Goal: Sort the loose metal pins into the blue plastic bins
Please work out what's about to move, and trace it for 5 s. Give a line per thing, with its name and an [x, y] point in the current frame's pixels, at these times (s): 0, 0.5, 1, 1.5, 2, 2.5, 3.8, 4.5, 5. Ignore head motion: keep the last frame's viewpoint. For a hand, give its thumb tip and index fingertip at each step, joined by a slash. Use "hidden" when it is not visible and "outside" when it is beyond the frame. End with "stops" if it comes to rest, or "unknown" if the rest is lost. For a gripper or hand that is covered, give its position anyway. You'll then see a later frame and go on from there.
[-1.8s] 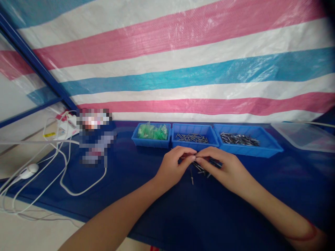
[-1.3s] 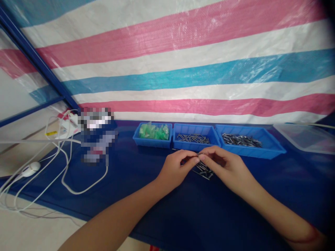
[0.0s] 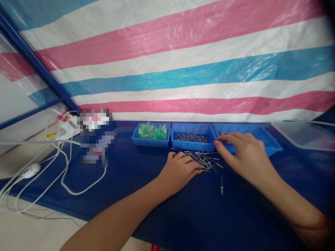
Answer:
silver metal pin: hidden hidden [192, 152] [193, 151] [223, 136] hidden hidden hidden hidden
silver metal pin: [222, 185] [222, 185] [222, 185] [222, 185] [222, 185] [222, 185] [198, 163] [195, 163] [195, 156]
left hand: [201, 172]/[200, 169] [193, 160]/[194, 159] [192, 152]/[191, 149] [191, 154]/[192, 151] [196, 162]/[196, 156] [197, 169]/[198, 164] [210, 178]/[210, 174] [203, 167]/[202, 169] [196, 161]/[196, 156]
right hand: [216, 144]/[216, 142] [198, 163]/[194, 164] [196, 160]/[190, 159] [199, 156]/[196, 155] [227, 140]/[226, 142] [224, 162]/[234, 164] [202, 163]/[208, 171] [201, 163]/[200, 165] [205, 157]/[203, 161]

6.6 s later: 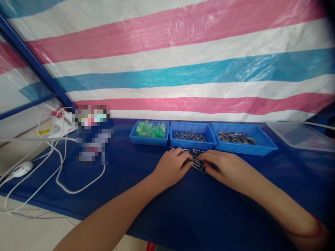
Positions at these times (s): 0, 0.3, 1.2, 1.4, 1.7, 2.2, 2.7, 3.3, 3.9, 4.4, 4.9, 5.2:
silver metal pin: hidden hidden hidden hidden hidden hidden hidden hidden [195, 159] [197, 155] [195, 156] [196, 150]
left hand: [193, 164]/[192, 161] [195, 163]/[195, 148] [201, 163]/[204, 165] [198, 160]/[197, 158] [197, 161]/[196, 155] [203, 176]/[199, 157] [190, 166]/[195, 160] [193, 165]/[191, 165] [194, 163]/[193, 161] [199, 163]/[199, 160] [196, 160]/[196, 158] [194, 159]/[193, 154]
right hand: [206, 164]/[199, 164] [206, 160]/[199, 158] [201, 157]/[199, 158] [202, 157]/[198, 157] [208, 154]/[207, 157] [236, 134]/[236, 134] [200, 166]/[194, 161] [199, 167]/[198, 168] [199, 160]/[195, 162] [200, 155]/[201, 157] [200, 159]/[196, 157] [205, 153]/[202, 154]

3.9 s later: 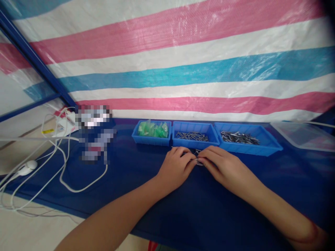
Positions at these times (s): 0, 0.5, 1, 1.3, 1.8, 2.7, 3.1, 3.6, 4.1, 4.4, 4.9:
silver metal pin: [197, 159] [200, 155] [198, 155] [199, 150] hidden hidden hidden hidden hidden hidden hidden
silver metal pin: hidden hidden hidden hidden hidden [196, 152] [200, 153] [197, 154] [237, 131] hidden hidden
left hand: [197, 163]/[196, 161] [202, 162]/[202, 160] [200, 160]/[199, 157] [197, 159]/[196, 154] [193, 166]/[192, 163] [193, 154]/[194, 151] [198, 159]/[200, 156] [198, 159]/[199, 156] [192, 158]/[193, 149] [197, 167]/[197, 159] [193, 159]/[193, 160]
right hand: [202, 160]/[198, 162] [203, 155]/[204, 156] [203, 159]/[200, 156] [209, 153]/[205, 154] [245, 133]/[245, 138] [200, 158]/[198, 159] [204, 154]/[202, 153] [205, 157]/[201, 156] [242, 132]/[241, 136] [244, 131]/[244, 133] [206, 159]/[204, 157]

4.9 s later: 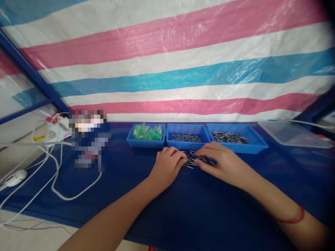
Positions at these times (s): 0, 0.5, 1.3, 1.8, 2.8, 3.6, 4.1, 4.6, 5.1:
left hand: [186, 160]/[186, 161] [188, 157]/[186, 157] [191, 158]/[186, 159] [191, 170]/[190, 164] [191, 163]/[191, 154] [191, 159]/[189, 158] [190, 160]/[190, 159] [189, 168]/[187, 164] [185, 160]/[184, 162]
right hand: [198, 160]/[196, 158] [196, 153]/[195, 154] [196, 157]/[189, 157] [240, 133]/[239, 137] [195, 155]/[193, 159] [192, 162]/[190, 165] [196, 156]/[198, 158] [236, 129]/[239, 130] [207, 149]/[204, 149]

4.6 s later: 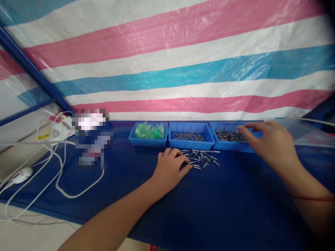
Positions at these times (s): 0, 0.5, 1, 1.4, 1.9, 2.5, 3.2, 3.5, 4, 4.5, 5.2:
silver metal pin: hidden hidden [193, 155] [193, 155] [193, 152] [211, 143] hidden hidden hidden hidden hidden
silver metal pin: hidden hidden hidden hidden hidden hidden hidden [193, 157] [195, 156] [193, 156] [221, 132]
left hand: [191, 167]/[189, 164] [188, 159]/[187, 161] [193, 158]/[191, 146] [193, 157]/[193, 155] [190, 155]/[190, 154] [191, 160]/[191, 157] [191, 165]/[189, 165] [191, 158]/[190, 159] [197, 162]/[196, 160] [197, 161]/[194, 160] [195, 167]/[192, 161]
right hand: [241, 128]/[244, 129] [210, 148]/[207, 148] [196, 160]/[194, 164] [194, 162]/[191, 165] [200, 156]/[197, 155] [214, 145]/[216, 151] [217, 142]/[217, 140] [199, 163]/[196, 160] [198, 157]/[196, 158] [198, 160]/[193, 160] [227, 136]/[225, 138]

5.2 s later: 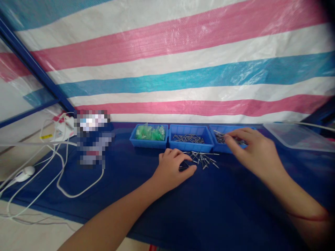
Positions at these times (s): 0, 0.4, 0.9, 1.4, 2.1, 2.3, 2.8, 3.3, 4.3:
left hand: [195, 168]/[192, 162] [193, 171]/[192, 170] [190, 158]/[189, 157] [189, 155]/[191, 156] [191, 158]/[191, 159] [192, 159]/[192, 159] [184, 174]/[185, 168] [189, 159]/[190, 159] [197, 166]/[199, 165]
right hand: [226, 139]/[224, 141] [225, 139]/[223, 135] [195, 161]/[191, 159] [192, 160]/[189, 162] [197, 158]/[198, 159] [199, 156]/[202, 161] [232, 133]/[231, 133] [194, 164]/[192, 162] [198, 158]/[198, 160]

